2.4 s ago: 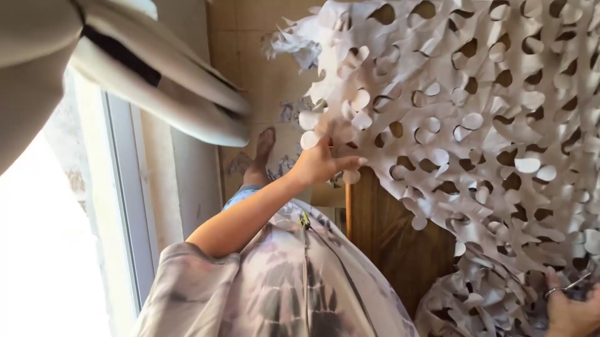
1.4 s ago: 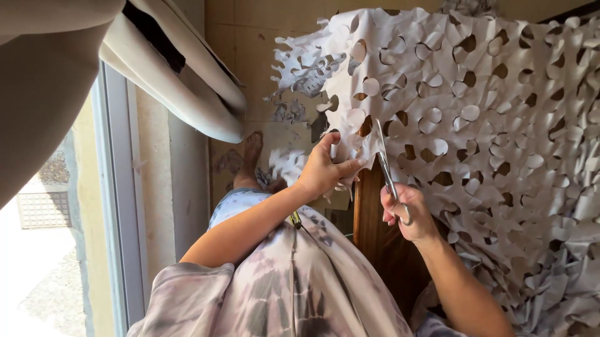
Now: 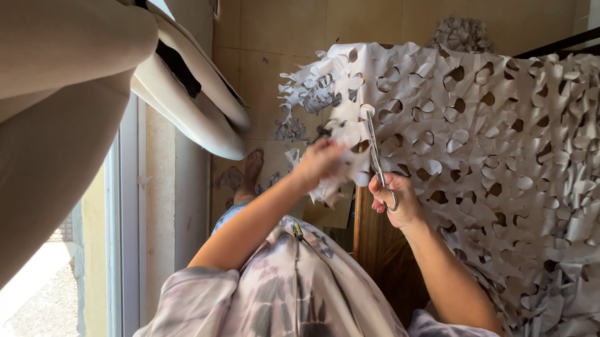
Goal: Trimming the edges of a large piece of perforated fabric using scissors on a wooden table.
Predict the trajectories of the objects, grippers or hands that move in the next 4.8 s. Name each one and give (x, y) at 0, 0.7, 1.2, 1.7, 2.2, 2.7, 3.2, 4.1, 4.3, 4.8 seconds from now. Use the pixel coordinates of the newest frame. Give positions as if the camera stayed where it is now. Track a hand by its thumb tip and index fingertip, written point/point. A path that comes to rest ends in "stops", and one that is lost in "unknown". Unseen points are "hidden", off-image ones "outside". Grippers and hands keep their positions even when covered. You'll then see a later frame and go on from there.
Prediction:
metal scissors: (377, 161) (379, 158) (383, 159) (379, 160) (378, 147) (378, 147) (381, 135) (375, 126) (373, 119) (375, 129)
large white perforated fabric: (473, 164) (478, 162) (487, 171) (484, 174) (487, 173) (488, 176) (491, 170) (494, 169) stops
left hand: (350, 140)/(342, 143) (331, 116)/(332, 124) (365, 133)/(361, 137) (367, 139)/(363, 141) (369, 146)/(364, 145) (372, 157)/(364, 156) (330, 120)/(340, 132) (331, 124)/(338, 146) (332, 126)/(347, 136) (330, 128)/(336, 150)
right hand: (369, 180)/(372, 189) (385, 176)/(375, 188) (392, 176)/(379, 187) (374, 182)/(379, 191) (376, 166)/(376, 177) (382, 162)/(375, 174) (384, 147)/(378, 163) (369, 145)/(373, 156) (374, 129)/(371, 148) (368, 147)/(376, 155)

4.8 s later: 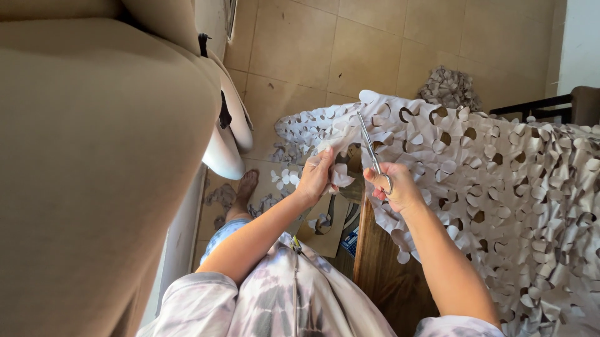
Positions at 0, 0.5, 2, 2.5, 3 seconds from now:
large white perforated fabric: (478, 198) (479, 200) (575, 164) (495, 266) (475, 256)
left hand: (330, 146)/(334, 167) (325, 149)/(331, 165) (598, 45)/(573, 53) (430, 197)/(411, 189) (372, 245)/(383, 224)

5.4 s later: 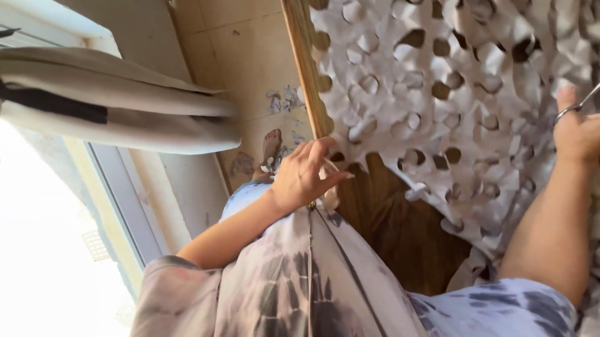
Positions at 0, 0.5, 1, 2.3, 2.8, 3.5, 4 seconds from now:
metal scissors: (578, 105) (383, 215) (374, 217) (479, 139) (496, 131) (384, 204) (374, 169)
large white perforated fabric: (455, 108) (486, 155) (485, 176) (512, 185) (539, 197) (508, 176) (510, 158)
left hand: (348, 173)/(331, 143) (345, 167)/(334, 160) (341, 161)/(347, 161) (369, 142)/(364, 148) (414, 171)/(403, 163) (360, 156)/(364, 178) (359, 160)/(360, 179)
right hand: (563, 86)/(589, 106) (389, 240)/(369, 234) (378, 240)/(360, 235) (427, 162)/(450, 159) (439, 151)/(454, 145) (385, 234)/(377, 234) (361, 186)/(365, 197)

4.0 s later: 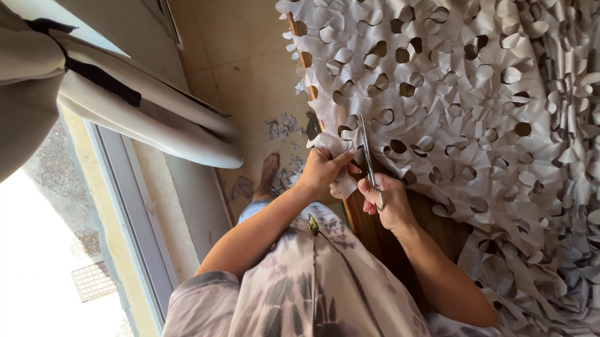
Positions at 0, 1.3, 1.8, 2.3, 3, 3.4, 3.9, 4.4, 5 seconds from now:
metal scissors: (368, 164) (364, 125) (361, 109) (361, 94) (355, 61) (351, 46) (344, 33) (335, 21) (331, 12)
large white perforated fabric: (478, 131) (473, 112) (474, 110) (480, 104) (474, 92) (474, 83) (470, 75) (473, 69) (469, 63)
left hand: (353, 153)/(356, 170) (354, 159)/(352, 175) (352, 165)/(350, 177) (350, 165)/(347, 177) (348, 171)/(346, 180) (349, 174)/(346, 183) (354, 181)/(347, 189) (353, 190)/(349, 197) (353, 202)/(354, 202)
right hand: (359, 179)/(364, 191) (358, 138)/(362, 153) (355, 121)/(361, 139) (354, 105)/(362, 124) (353, 72)/(356, 97) (350, 58)/(354, 84) (340, 43)/(348, 68) (334, 33)/(347, 55) (334, 25)/(347, 44)

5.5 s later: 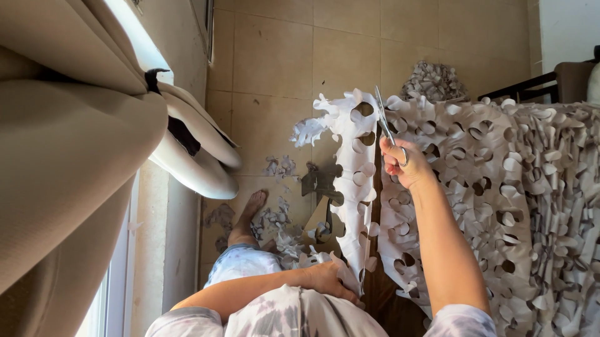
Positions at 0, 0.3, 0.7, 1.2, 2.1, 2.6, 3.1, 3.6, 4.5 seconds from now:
metal scissors: (385, 124) (384, 127) (374, 114) (471, 186) outside (496, 251) (424, 308) (415, 293) (414, 265)
large white perforated fabric: (489, 211) (490, 210) (491, 208) (493, 213) (502, 293) (517, 302) (500, 282) (498, 273) (506, 270)
left hand: (358, 302)/(357, 301) (354, 299)/(356, 297) (349, 299)/(352, 302) (343, 201)/(342, 208) outside (388, 300)/(388, 241) (403, 317)/(403, 312) (405, 311)/(398, 311) (405, 311)/(395, 309)
right hand: (381, 139)/(386, 150) (376, 145)/(384, 153) (377, 127)/(379, 144) (462, 178)/(487, 179) outside (465, 268)/(489, 260) (426, 330)/(413, 324) (410, 318)/(408, 324) (412, 289)/(403, 294)

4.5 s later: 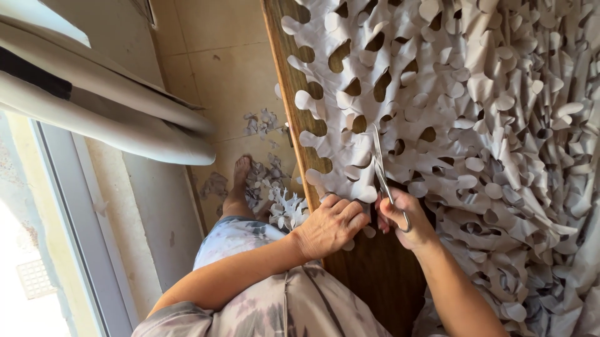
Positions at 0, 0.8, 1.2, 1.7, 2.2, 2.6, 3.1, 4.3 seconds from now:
metal scissors: (382, 174) (374, 159) (370, 140) (374, 139) (373, 138) (366, 121) (362, 108) (353, 97)
large white perforated fabric: (473, 145) (475, 133) (482, 127) (485, 125) (488, 120) (486, 119) (485, 118) (482, 113)
left hand: (368, 221)/(358, 222) (364, 228)/(355, 227) (362, 227)/(356, 227) (368, 168)/(356, 141) (348, 124)/(339, 97) (337, 112)/(342, 107) (339, 109)/(333, 111) (325, 114)/(322, 110)
right hand: (380, 199)/(377, 209) (368, 182)/(372, 192) (372, 156)/(367, 171) (382, 152)/(369, 167) (364, 160)/(368, 167) (364, 141)/(366, 153) (369, 122)/(359, 139) (355, 116)/(358, 132)

